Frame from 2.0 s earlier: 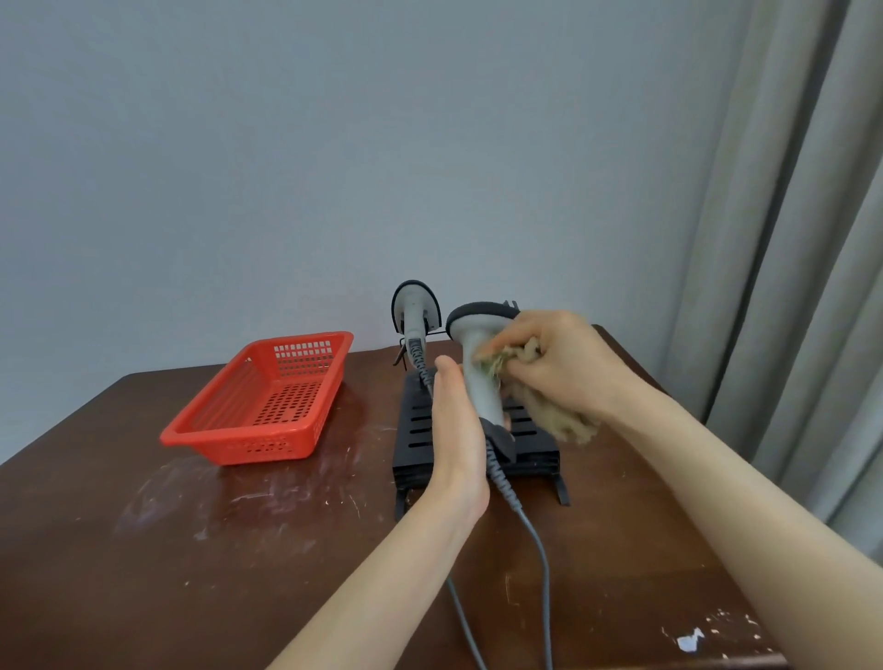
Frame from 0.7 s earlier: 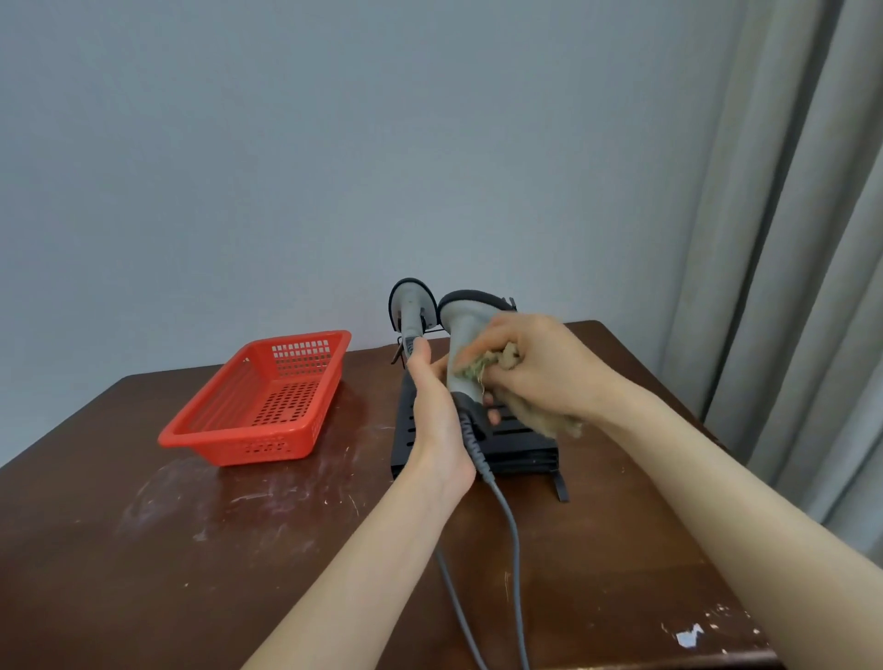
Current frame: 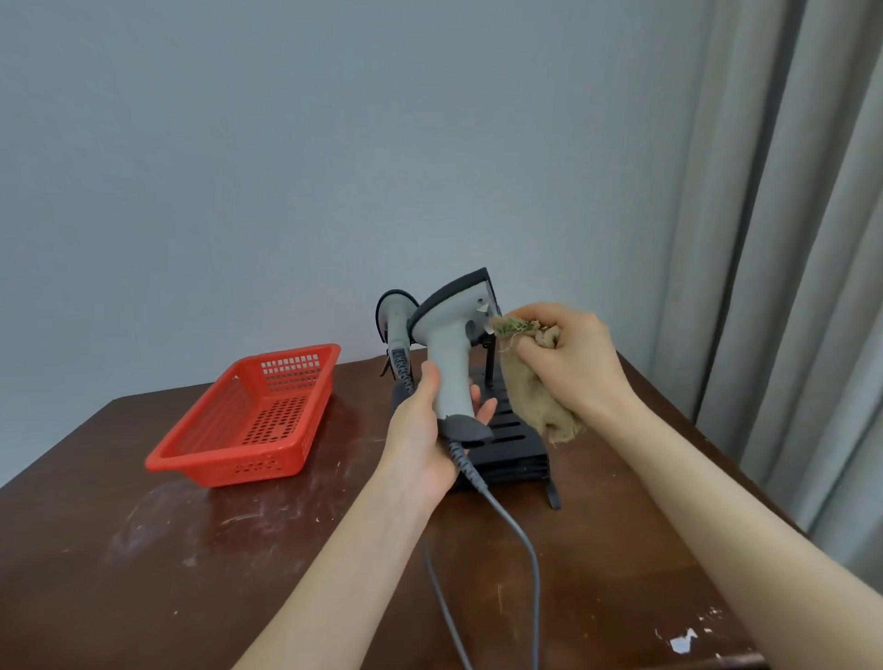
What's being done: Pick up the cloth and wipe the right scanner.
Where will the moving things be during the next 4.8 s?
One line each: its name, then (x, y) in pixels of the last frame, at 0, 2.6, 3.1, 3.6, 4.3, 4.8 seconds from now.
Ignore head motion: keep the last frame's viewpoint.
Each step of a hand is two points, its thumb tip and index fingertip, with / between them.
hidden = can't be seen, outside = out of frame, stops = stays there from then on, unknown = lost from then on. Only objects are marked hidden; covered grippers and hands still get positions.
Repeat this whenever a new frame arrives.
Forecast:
grey barcode scanner: (448, 352) hidden (443, 357) (465, 355) (503, 354) (511, 360)
beige cloth: (531, 384) (548, 441) (523, 392) (534, 374) (555, 389) (557, 401)
right hand: (520, 337)/(495, 321) (501, 394)/(480, 402) (505, 338)/(498, 333) (501, 316)/(513, 314) (511, 328)/(503, 324) (510, 330)/(509, 324)

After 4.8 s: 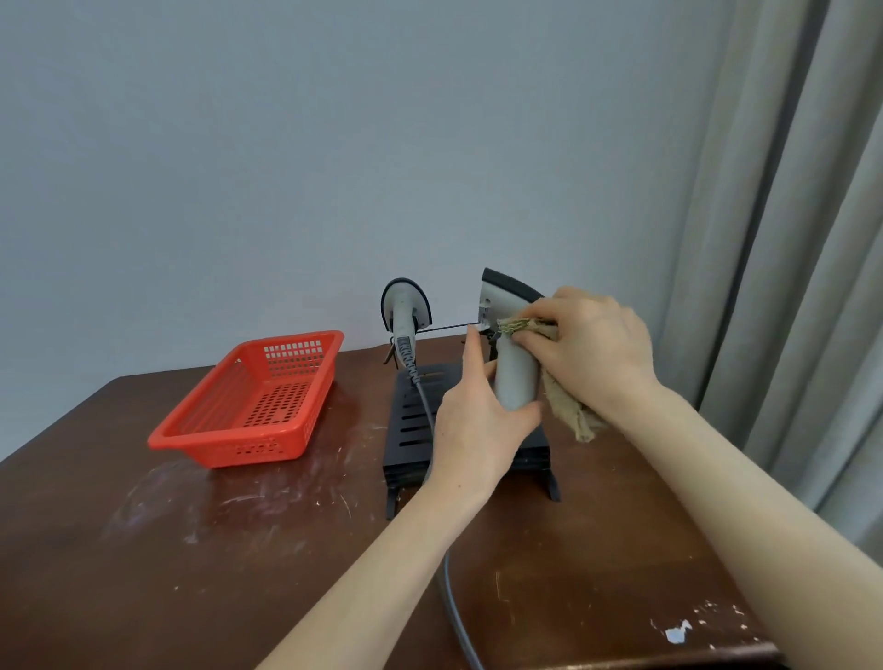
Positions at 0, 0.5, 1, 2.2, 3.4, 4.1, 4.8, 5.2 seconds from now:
grey barcode scanner: (516, 351) (503, 346) (489, 342) (472, 337) (466, 334) (468, 333) (448, 353) (463, 375)
beige cloth: (560, 394) (557, 410) (545, 422) (544, 370) (535, 441) (527, 420) (535, 407) (572, 397)
left hand: (552, 398)/(470, 314) (537, 383)/(457, 315) (469, 336)/(511, 346) (447, 349)/(483, 359) (446, 348)/(487, 360) (452, 349)/(484, 351) (445, 370)/(468, 361) (446, 356)/(496, 377)
right hand: (516, 321)/(515, 316) (505, 347)/(490, 342) (492, 369)/(477, 356) (529, 306)/(520, 288) (487, 397)/(467, 397) (480, 351)/(461, 348) (521, 346)/(501, 348) (554, 340)/(542, 333)

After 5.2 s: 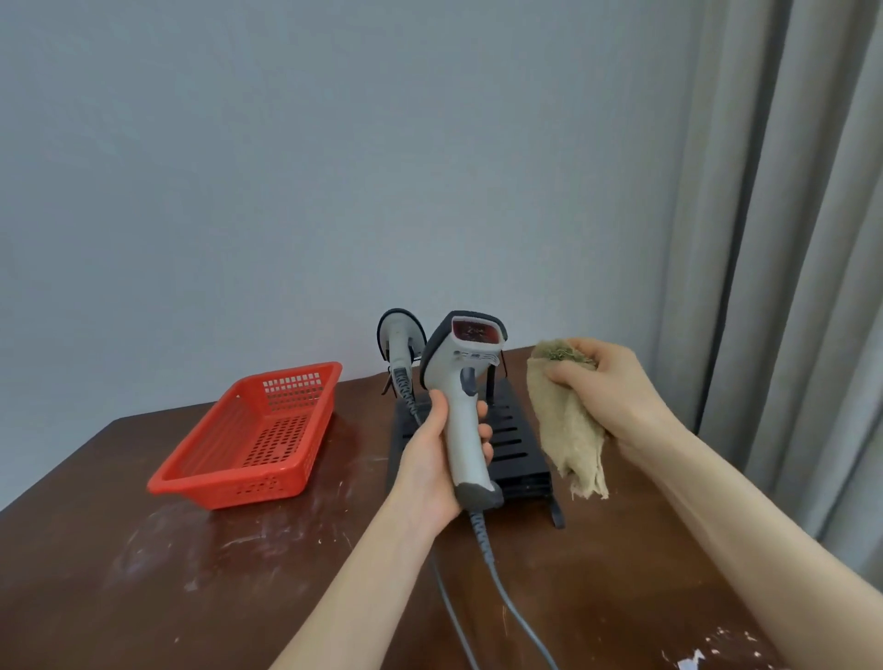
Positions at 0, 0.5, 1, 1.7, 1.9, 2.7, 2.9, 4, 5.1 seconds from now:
grey barcode scanner: (459, 403) (495, 422) (490, 418) (486, 416) (485, 416) (480, 418) (481, 417) (488, 414) (475, 418)
beige cloth: (567, 421) (573, 425) (580, 432) (564, 438) (571, 437) (585, 421) (576, 421) (548, 412) (573, 408)
left hand: (442, 386)/(492, 405) (479, 397)/(521, 414) (474, 393)/(516, 410) (473, 390)/(511, 411) (474, 391)/(507, 411) (462, 394)/(506, 412) (463, 392)/(507, 410) (476, 388)/(507, 418) (458, 395)/(501, 408)
right hand: (546, 366)/(534, 359) (550, 351)/(518, 340) (546, 348)/(531, 328) (523, 353)/(512, 340) (529, 358)/(514, 343) (573, 349)/(552, 325) (547, 337)/(525, 328) (522, 332)/(501, 325) (524, 328)/(524, 328)

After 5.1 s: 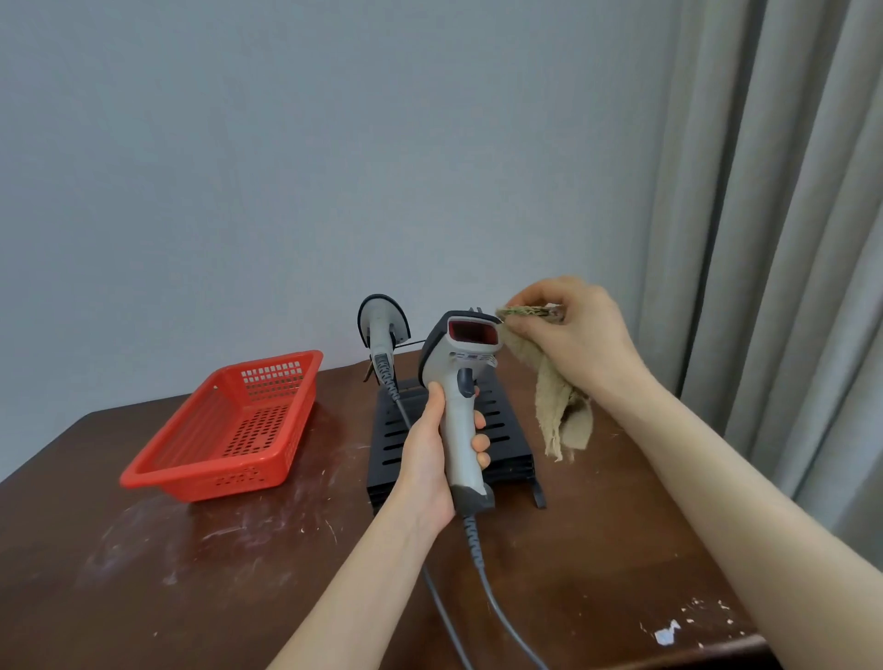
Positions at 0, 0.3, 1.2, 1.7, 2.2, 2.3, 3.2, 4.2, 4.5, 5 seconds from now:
grey barcode scanner: (458, 403) (464, 403) (470, 395) (470, 393) (471, 395) (468, 397) (463, 400) (458, 411) (474, 414) (467, 413)
beige cloth: (556, 391) (538, 405) (536, 401) (538, 400) (543, 389) (550, 391) (531, 394) (557, 404) (536, 409) (533, 409)
left hand: (440, 381)/(484, 394) (447, 379)/(489, 405) (455, 370)/(493, 400) (454, 370)/(498, 403) (456, 374)/(502, 388) (454, 376)/(499, 390) (446, 384)/(493, 395) (437, 394)/(485, 407) (453, 394)/(502, 414) (448, 393)/(495, 411)
right hand: (506, 311)/(506, 311) (498, 324)/(498, 321) (504, 315)/(485, 310) (500, 313)/(472, 303) (485, 316)/(464, 314) (493, 323)/(466, 318) (460, 332)/(440, 332) (494, 328)/(469, 325) (475, 321)/(458, 322) (480, 325)/(465, 326)

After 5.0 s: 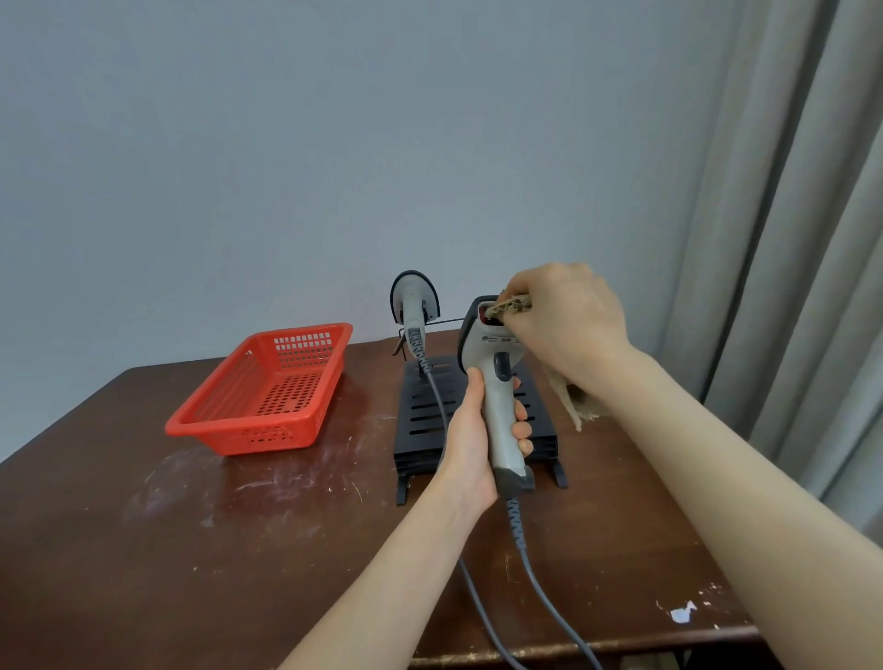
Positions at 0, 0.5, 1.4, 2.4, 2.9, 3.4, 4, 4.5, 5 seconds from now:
beige cloth: (564, 387) (576, 384) (618, 392) (620, 402) (607, 391) (613, 397) (598, 377) (584, 375) (605, 376)
left hand: (479, 367)/(524, 388) (475, 364)/(518, 385) (463, 361)/(503, 380) (474, 361)/(504, 388) stops
right hand: (519, 302)/(502, 303) (535, 295)/(524, 292) (569, 300)/(550, 303) (548, 304)/(537, 311) (546, 317)/(522, 317) (559, 317)/(532, 315) (546, 304)/(550, 313) (547, 313)/(548, 314) (541, 333)/(538, 333)

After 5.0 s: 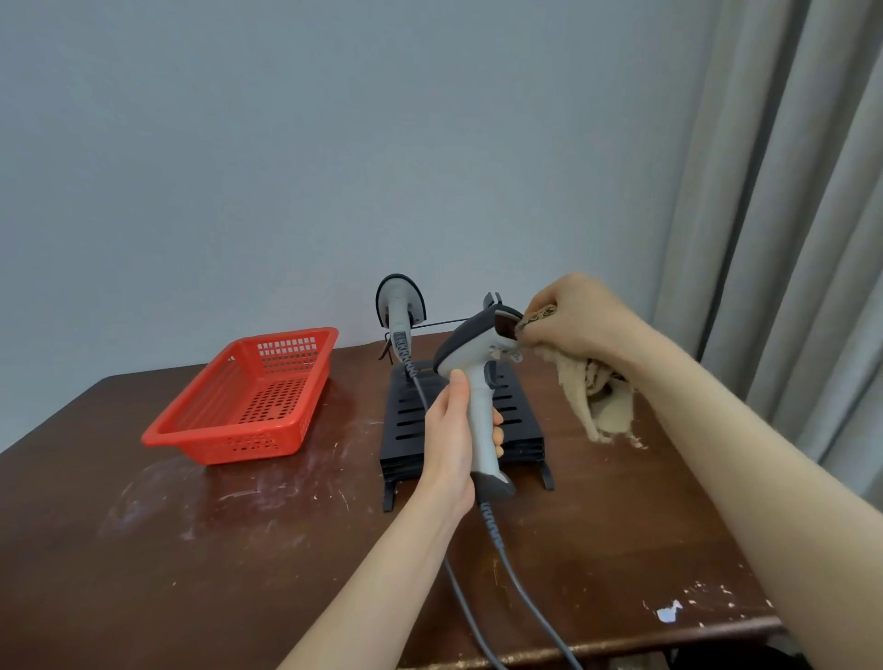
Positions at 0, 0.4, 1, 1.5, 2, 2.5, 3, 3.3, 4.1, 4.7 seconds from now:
beige cloth: (589, 377) (602, 380) (588, 386) (551, 391) (578, 391) (549, 391) (558, 390) (561, 389) (573, 387) (562, 389)
left hand: (464, 368)/(493, 389) (458, 370)/(491, 395) (465, 372)/(498, 403) (468, 370)/(504, 398) (459, 375)/(497, 397) (467, 374)/(504, 397) (466, 375)/(500, 402) (464, 371)/(496, 398) (469, 375)/(511, 399) (469, 381)/(510, 404)
right hand: (526, 335)/(523, 335) (531, 324)/(527, 325) (513, 311)/(507, 310) (506, 311)/(506, 319) (549, 303)/(552, 307) (494, 314)/(502, 324) (507, 320)/(515, 331) (514, 322)/(520, 331) (522, 310)/(531, 316) (514, 322)/(523, 329)

